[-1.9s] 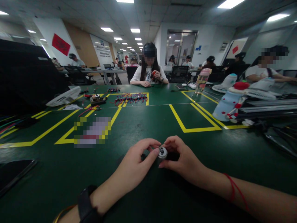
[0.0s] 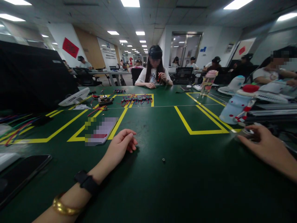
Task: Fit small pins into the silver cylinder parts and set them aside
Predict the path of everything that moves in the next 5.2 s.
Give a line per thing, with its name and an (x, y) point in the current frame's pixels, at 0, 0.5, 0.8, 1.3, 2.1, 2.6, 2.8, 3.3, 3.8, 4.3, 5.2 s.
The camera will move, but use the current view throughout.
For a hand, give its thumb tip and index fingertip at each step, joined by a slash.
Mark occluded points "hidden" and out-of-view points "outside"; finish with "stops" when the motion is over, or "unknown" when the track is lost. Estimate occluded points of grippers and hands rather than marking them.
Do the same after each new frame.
silver metal cylinder: (244, 134) (244, 136) (244, 136) (244, 136) (244, 136) (241, 135) (241, 135) (238, 133) (171, 155) (169, 156) (175, 152)
left hand: (134, 135)/(136, 135) (135, 136)/(137, 136) (135, 135)/(136, 136) (135, 135)/(136, 136) (135, 136)/(137, 138) (136, 138)/(137, 139) (136, 138)/(137, 139) (138, 139)/(138, 139) (138, 141)/(139, 140) (168, 154)/(174, 152) (167, 161)/(170, 162)
right hand: (239, 136)/(245, 128) (166, 164)/(164, 157) (188, 147)/(188, 147) (254, 129)/(255, 131) (249, 129)/(249, 130) (238, 138)/(246, 130) (235, 138)/(246, 130) (234, 137)/(239, 129) (171, 167)/(170, 151) (166, 170)/(171, 150) (174, 163)/(176, 147)

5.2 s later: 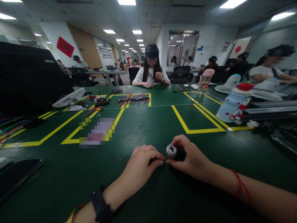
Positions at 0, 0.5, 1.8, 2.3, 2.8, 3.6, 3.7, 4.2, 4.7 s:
silver metal cylinder: (171, 152) (220, 130) (239, 132) (239, 132) (239, 132) (239, 132) (239, 132) (239, 132) (171, 150)
left hand: (163, 162)/(166, 162) (123, 134)/(125, 136) (124, 137)/(125, 138) (124, 137)/(125, 138) (124, 138)/(125, 139) stops
right hand: (171, 163)/(172, 146) (216, 132)/(219, 122) (248, 128)/(250, 127) (244, 126)/(246, 126) (247, 127)/(246, 126) unknown

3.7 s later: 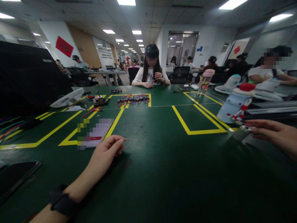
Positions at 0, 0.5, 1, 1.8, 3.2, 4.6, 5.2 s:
silver metal cylinder: (241, 133) (241, 133) (173, 152) (166, 157) (255, 136) stops
left hand: (124, 140)/(125, 141) (124, 141)/(126, 142) (124, 141)/(126, 143) (168, 151)/(172, 152) (121, 142)/(123, 142) (119, 142)/(124, 143) (118, 142)/(123, 145)
right hand: (249, 129)/(247, 125) (237, 135)/(246, 129) (178, 161)/(178, 146) (167, 168)/(167, 144) (247, 135)/(254, 129) (262, 129)/(267, 130) (260, 131)/(265, 132)

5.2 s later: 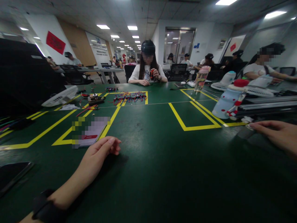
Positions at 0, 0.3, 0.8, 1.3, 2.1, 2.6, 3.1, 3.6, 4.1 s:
silver metal cylinder: (246, 132) (246, 132) (242, 132) (165, 152) (164, 151) (167, 156) (163, 154) (165, 152) (167, 152)
small metal pin: hidden hidden hidden hidden hidden hidden (164, 147) (159, 143) (159, 161)
left hand: (114, 140)/(119, 143) (115, 140)/(120, 143) (116, 141)/(121, 143) (118, 142)/(122, 145) (154, 145)/(163, 144) (155, 152)/(164, 145) (156, 149)/(165, 148) (156, 144)/(159, 145) (155, 151)/(159, 150)
right hand: (252, 125)/(256, 126) (252, 131)/(246, 123) (238, 130)/(240, 119) (167, 162)/(162, 146) (166, 162)/(163, 149) (171, 147)/(164, 149) (166, 164)/(164, 148) (167, 163)/(166, 144) (169, 160)/(167, 144)

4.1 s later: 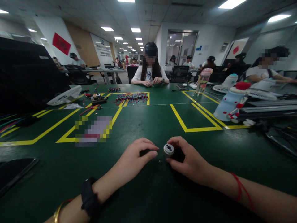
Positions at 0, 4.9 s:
silver metal cylinder: (168, 152) (251, 137)
left hand: (157, 151)/(160, 150) (123, 142)/(126, 146)
right hand: (170, 160)/(168, 144) (251, 137)/(261, 135)

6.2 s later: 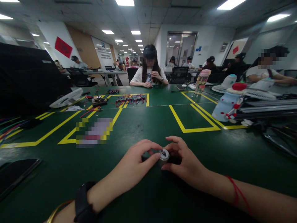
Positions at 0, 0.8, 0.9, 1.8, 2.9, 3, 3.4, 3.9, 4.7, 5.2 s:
silver metal cylinder: (164, 157) (166, 156) (166, 156) (249, 136) (246, 136) (246, 136) (246, 136) (246, 136) (242, 134) (239, 133)
small metal pin: (162, 151) (157, 163) (157, 163) (157, 163) hidden hidden hidden hidden hidden hidden
left hand: (158, 153)/(163, 150) (159, 165)/(162, 159) (154, 157)/(158, 152) (116, 140)/(120, 140) stops
right hand: (163, 168)/(165, 140) (167, 165)/(165, 147) (167, 166)/(164, 147) (243, 136)/(253, 132) (252, 129)/(257, 130) (252, 131)/(258, 132) (253, 130)/(257, 130) (253, 131)/(254, 130) unknown

